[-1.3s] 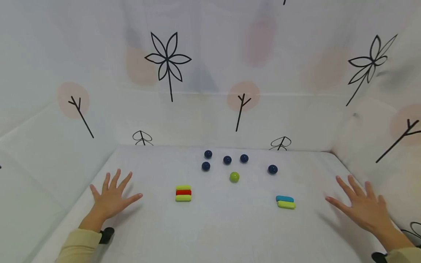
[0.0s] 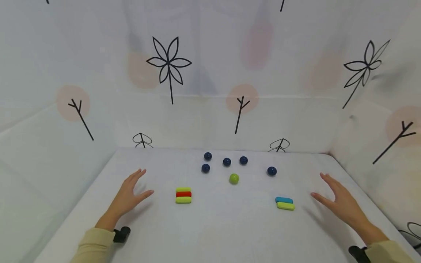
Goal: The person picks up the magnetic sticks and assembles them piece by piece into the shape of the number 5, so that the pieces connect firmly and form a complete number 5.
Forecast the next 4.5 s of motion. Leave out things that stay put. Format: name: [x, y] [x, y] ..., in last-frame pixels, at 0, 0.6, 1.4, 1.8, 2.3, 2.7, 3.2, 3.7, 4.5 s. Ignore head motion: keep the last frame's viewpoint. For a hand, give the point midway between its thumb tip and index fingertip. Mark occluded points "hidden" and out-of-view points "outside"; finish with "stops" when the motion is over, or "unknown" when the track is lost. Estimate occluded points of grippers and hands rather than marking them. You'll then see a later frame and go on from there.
yellow-green magnetic stick: [184, 190] [184, 190] [184, 190] [184, 190] [184, 190] [184, 190] [185, 189] [186, 187] [203, 190]
left hand: [154, 182] [164, 183] [175, 185] [180, 186] [185, 186] [188, 188] [188, 190] [190, 187] [207, 190]
right hand: [324, 184] [315, 183] [306, 183] [302, 182] [296, 181] [293, 179] [289, 178] [284, 179] [275, 180]

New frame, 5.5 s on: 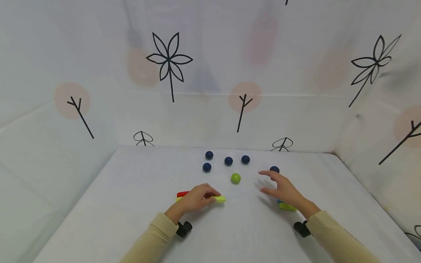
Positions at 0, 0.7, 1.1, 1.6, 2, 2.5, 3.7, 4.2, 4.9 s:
yellow-green magnetic stick: [219, 199] [225, 205] [227, 207] [227, 208] [228, 208] [228, 207] [228, 205] [228, 204] [231, 203]
green magnetic ball: [236, 178] [236, 178] [236, 178] [236, 178] [236, 178] [236, 180] [243, 194] [244, 203] [243, 205]
left hand: [223, 200] [230, 205] [232, 207] [233, 208] [233, 208] [234, 208] [234, 206] stops
right hand: [266, 182] [258, 182] [254, 182] [249, 181] [243, 180] [243, 181] [248, 196] [248, 203] [247, 207]

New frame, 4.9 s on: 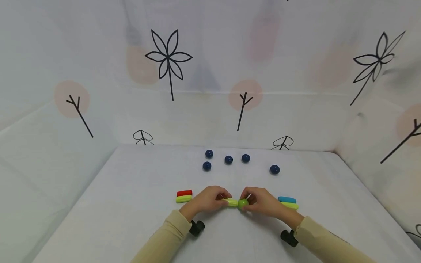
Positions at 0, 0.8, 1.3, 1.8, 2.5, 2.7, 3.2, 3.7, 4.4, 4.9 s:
dark blue magnetic ball: [207, 166] [207, 166] [207, 166] [207, 166] [208, 168] [209, 172] [212, 180] [213, 186] [216, 195] [216, 200]
left hand: [235, 202] [225, 183] [216, 167] [214, 161] [215, 168] [216, 171] [219, 179] [220, 186] [222, 196] [223, 201]

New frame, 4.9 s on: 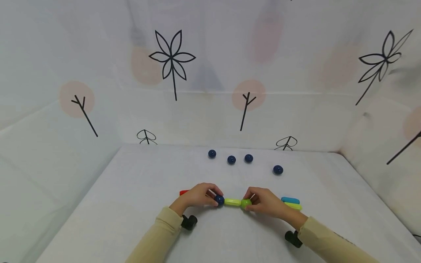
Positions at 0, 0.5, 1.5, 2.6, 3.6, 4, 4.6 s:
red magnetic stick: [184, 192] [186, 192] [191, 192] [198, 187] [210, 209] [216, 214] [220, 214]
left hand: [226, 201] [219, 193] [198, 191] [206, 183] [217, 199] [224, 203] [228, 203]

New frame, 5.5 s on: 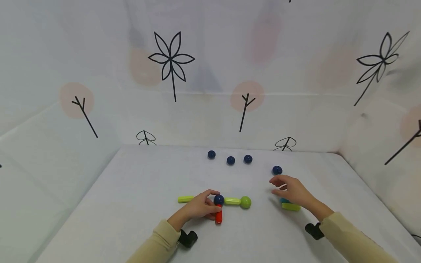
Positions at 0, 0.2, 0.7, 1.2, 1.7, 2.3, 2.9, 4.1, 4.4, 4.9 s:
dark blue magnetic ball: [277, 170] [277, 170] [277, 171] [280, 179] [276, 183] [267, 194] [249, 208] [222, 222] stops
right hand: [277, 188] [280, 184] [286, 175] [285, 179] [281, 185] [271, 196] [253, 209] [235, 221] [248, 216] [269, 212]

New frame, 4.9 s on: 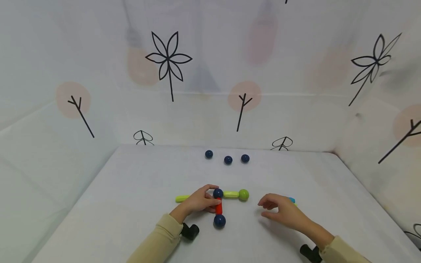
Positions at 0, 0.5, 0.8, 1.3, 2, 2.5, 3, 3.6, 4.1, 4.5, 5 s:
yellow-green magnetic stick: [287, 205] [287, 205] [287, 205] [287, 206] [282, 214] [264, 215] [252, 217] [236, 221] stops
right hand: [266, 211] [279, 210] [286, 209] [293, 209] [286, 216] [267, 217] [255, 218] [240, 222] [240, 219] [249, 204] [254, 194]

